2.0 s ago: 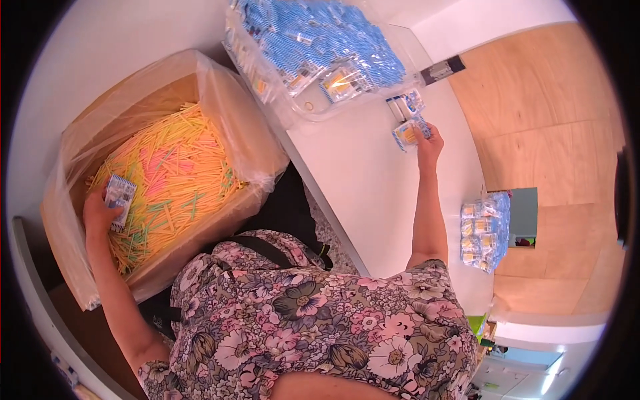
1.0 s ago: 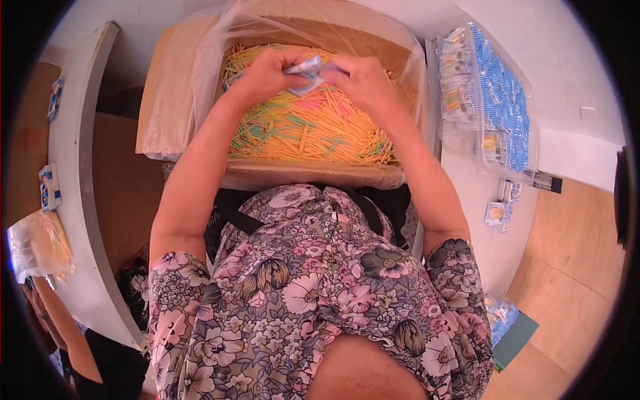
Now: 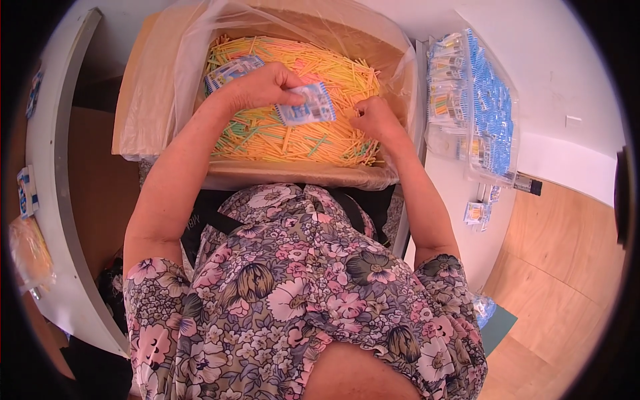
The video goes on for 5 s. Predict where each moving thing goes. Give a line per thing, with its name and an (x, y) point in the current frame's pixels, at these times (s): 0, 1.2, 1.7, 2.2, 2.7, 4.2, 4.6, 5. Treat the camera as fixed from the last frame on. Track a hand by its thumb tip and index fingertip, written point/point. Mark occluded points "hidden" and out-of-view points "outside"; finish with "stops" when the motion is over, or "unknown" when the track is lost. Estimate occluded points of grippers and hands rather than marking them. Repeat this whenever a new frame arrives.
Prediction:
small blue-and-white plastic packet: (306, 104) (324, 112) (320, 92) (312, 91) (322, 96) (454, 198) (469, 208) (475, 202)
small blue-and-white plastic packet: hidden hidden hidden hidden hidden (237, 77) (250, 70) (250, 59)
bunch of yellow plastic sticks: (354, 113) (357, 80) (363, 126) (362, 125) (345, 89) (459, 203) hidden hidden
left hand: (303, 101)/(305, 101) (317, 107)/(318, 104) (312, 93)/(316, 93) (313, 90)/(313, 91) (313, 98)/(318, 96) (246, 57)/(246, 53) (243, 87)/(243, 60) (243, 76)/(235, 49)
right hand: (355, 121)/(359, 119) (341, 76)/(345, 82) (350, 116)/(356, 122) (349, 108)/(357, 118) (340, 64)/(348, 77) (469, 202)/(475, 196) (485, 206)/(496, 204) (486, 203)/(496, 196)

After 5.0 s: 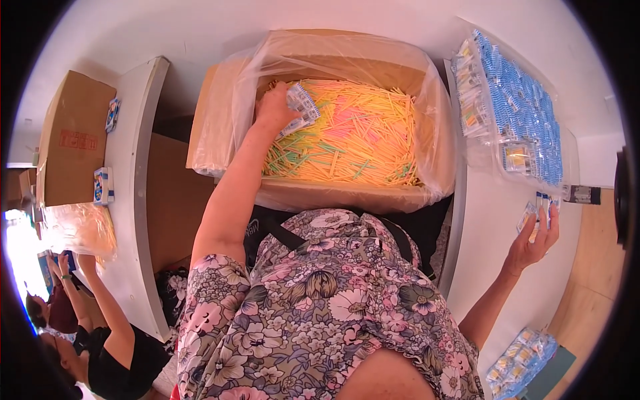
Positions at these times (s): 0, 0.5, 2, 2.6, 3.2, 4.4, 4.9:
small blue-and-white plastic packet: (300, 101) (313, 97) (355, 147) (345, 116) (347, 129) (355, 141) (349, 118)
bunch of yellow plastic sticks: hidden hidden (362, 111) (337, 88) (346, 102) (359, 106) (382, 157)
left hand: (297, 115)/(286, 93) (313, 106)/(312, 97) (346, 140)/(351, 141) (336, 110)/(341, 111) (341, 122)/(345, 123) (350, 129)/(353, 127) (343, 116)/(347, 116)
right hand: (535, 214)/(543, 204) (403, 147)/(404, 132) (356, 118)/(360, 123) (372, 144)/(375, 144) (368, 123)/(370, 130) (347, 99)/(359, 107) (371, 143)/(382, 146)

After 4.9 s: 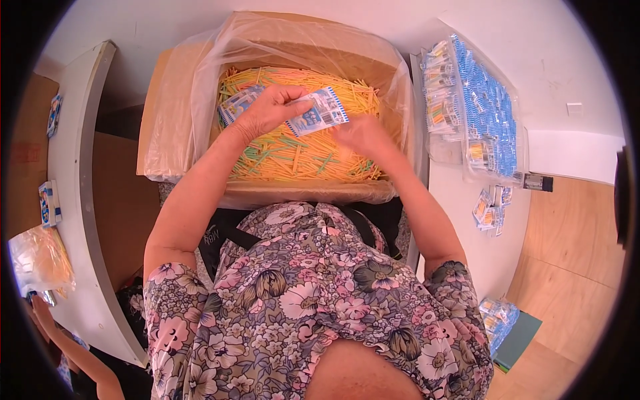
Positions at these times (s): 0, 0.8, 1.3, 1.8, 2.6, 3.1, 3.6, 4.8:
small blue-and-white plastic packet: (316, 111) (323, 109) (317, 102) (478, 216) (474, 206) (485, 213) (485, 220) (485, 220)
small blue-and-white plastic packet: hidden hidden hidden hidden (234, 92) (229, 88) (258, 84) (284, 75)
bunch of yellow plastic sticks: (347, 150) (344, 105) (320, 105) (478, 216) (474, 207) (487, 215) hidden hidden
left hand: (311, 108)/(315, 108) (309, 110)/(314, 105) (306, 98)/(312, 101) (245, 107)/(243, 85) (229, 93)/(225, 84) (230, 84)/(227, 80) (250, 80)/(250, 83) (278, 74)/(280, 76)
right hand: (337, 136)/(347, 139) (339, 80)/(351, 93) (328, 103)/(335, 96) (492, 218)/(495, 211) (482, 206)/(489, 198) (494, 212)/(496, 215) (498, 223)/(503, 219) (334, 118)/(338, 115)

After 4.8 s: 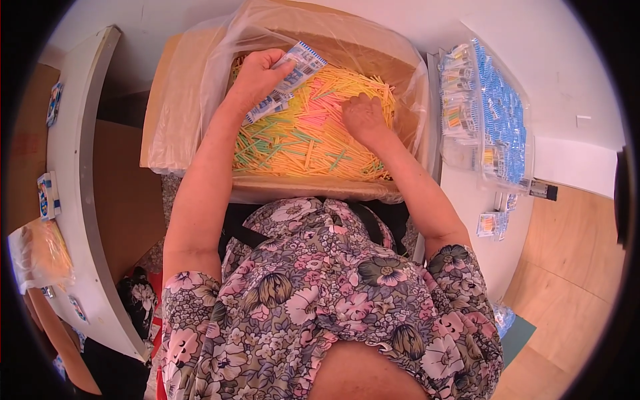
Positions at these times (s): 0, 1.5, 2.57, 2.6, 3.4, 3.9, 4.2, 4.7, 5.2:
small blue-and-white plastic packet: (298, 67) (294, 69) (330, 120) (332, 120) (329, 106) (328, 120) (325, 103) (329, 106) (327, 100)
bunch of yellow plastic sticks: hidden (351, 105) (341, 89) (343, 90) hidden hidden (364, 159) (359, 110) (334, 100)
left hand: (292, 66)/(294, 69) (290, 69)/(291, 72) (326, 119)/(331, 116) (326, 118)/(332, 115) (325, 101)/(329, 102) (328, 116)/(330, 115) (320, 100)/(324, 102) (322, 109)/(329, 105) (320, 102)/(326, 103)
right hand: (346, 113)/(349, 111) (340, 91)/(336, 99) (323, 86)/(308, 76) (321, 88)/(307, 77) (311, 110)/(314, 65) (325, 81)/(333, 89) (357, 134)/(367, 139) (359, 81)/(368, 97) (341, 71)/(351, 76)

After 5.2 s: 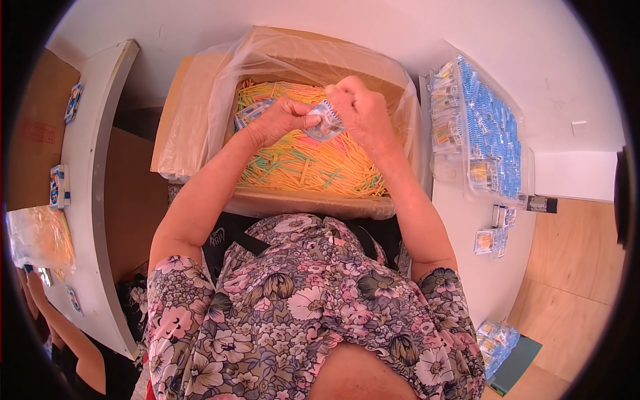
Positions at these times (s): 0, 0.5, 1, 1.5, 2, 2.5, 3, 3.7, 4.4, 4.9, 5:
small blue-and-white plastic packet: (324, 120) (370, 174) (488, 243) (482, 238) stops
small blue-and-white plastic packet: hidden hidden hidden (264, 98) (272, 96) (270, 94) (275, 94) (276, 89) (303, 108) (311, 93) (311, 94)
bunch of yellow plastic sticks: (329, 120) (377, 179) hidden hidden hidden hidden hidden hidden hidden hidden hidden
left hand: (318, 122)/(324, 123) (281, 112)/(282, 105) (257, 118)/(258, 97) (260, 104)/(257, 95) (262, 100)/(263, 91) (255, 94)/(260, 85) (263, 95)/(263, 91) (262, 95)/(262, 88) (289, 107)/(288, 100) (305, 97)/(310, 93) (305, 96)/(307, 93)
right hand: (334, 93)/(344, 97) (393, 182)/(397, 167) (494, 237)/(505, 238) (406, 183)/(409, 177) (353, 145)/(353, 137) (339, 132)/(340, 123) (346, 132)/(347, 123) (353, 131)/(354, 123) (335, 119)/(338, 112) (362, 126)/(367, 124) (364, 134)/(370, 128)

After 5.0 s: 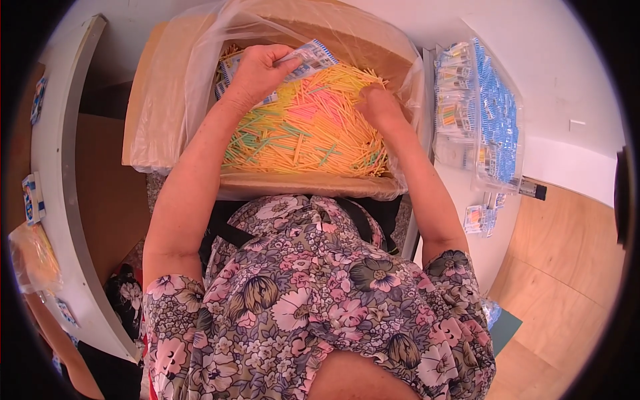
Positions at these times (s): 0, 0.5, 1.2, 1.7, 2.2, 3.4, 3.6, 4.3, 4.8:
small blue-and-white plastic packet: (305, 61) (300, 59) (301, 58) (300, 59) (296, 53) (295, 53) (297, 48) (351, 123) (386, 136)
bunch of yellow plastic sticks: hidden hidden (353, 95) (346, 72) (354, 68) (348, 63) (346, 61) (356, 84) hidden
left hand: (298, 63)/(300, 60) (293, 59)/(292, 56) (292, 61)/(292, 55) (290, 62)/(289, 61) (289, 55)/(288, 55) (287, 55)/(286, 58) (289, 51)/(292, 52) (344, 122)/(347, 119) (382, 134)/(386, 129)
right hand: (360, 105)/(365, 99) (354, 83)/(354, 79) (347, 81)/(342, 85) (335, 58)/(337, 59) (349, 71)/(347, 72) (332, 57)/(335, 65) (331, 50)/(333, 58) (323, 94)/(321, 62) (361, 131)/(382, 86)

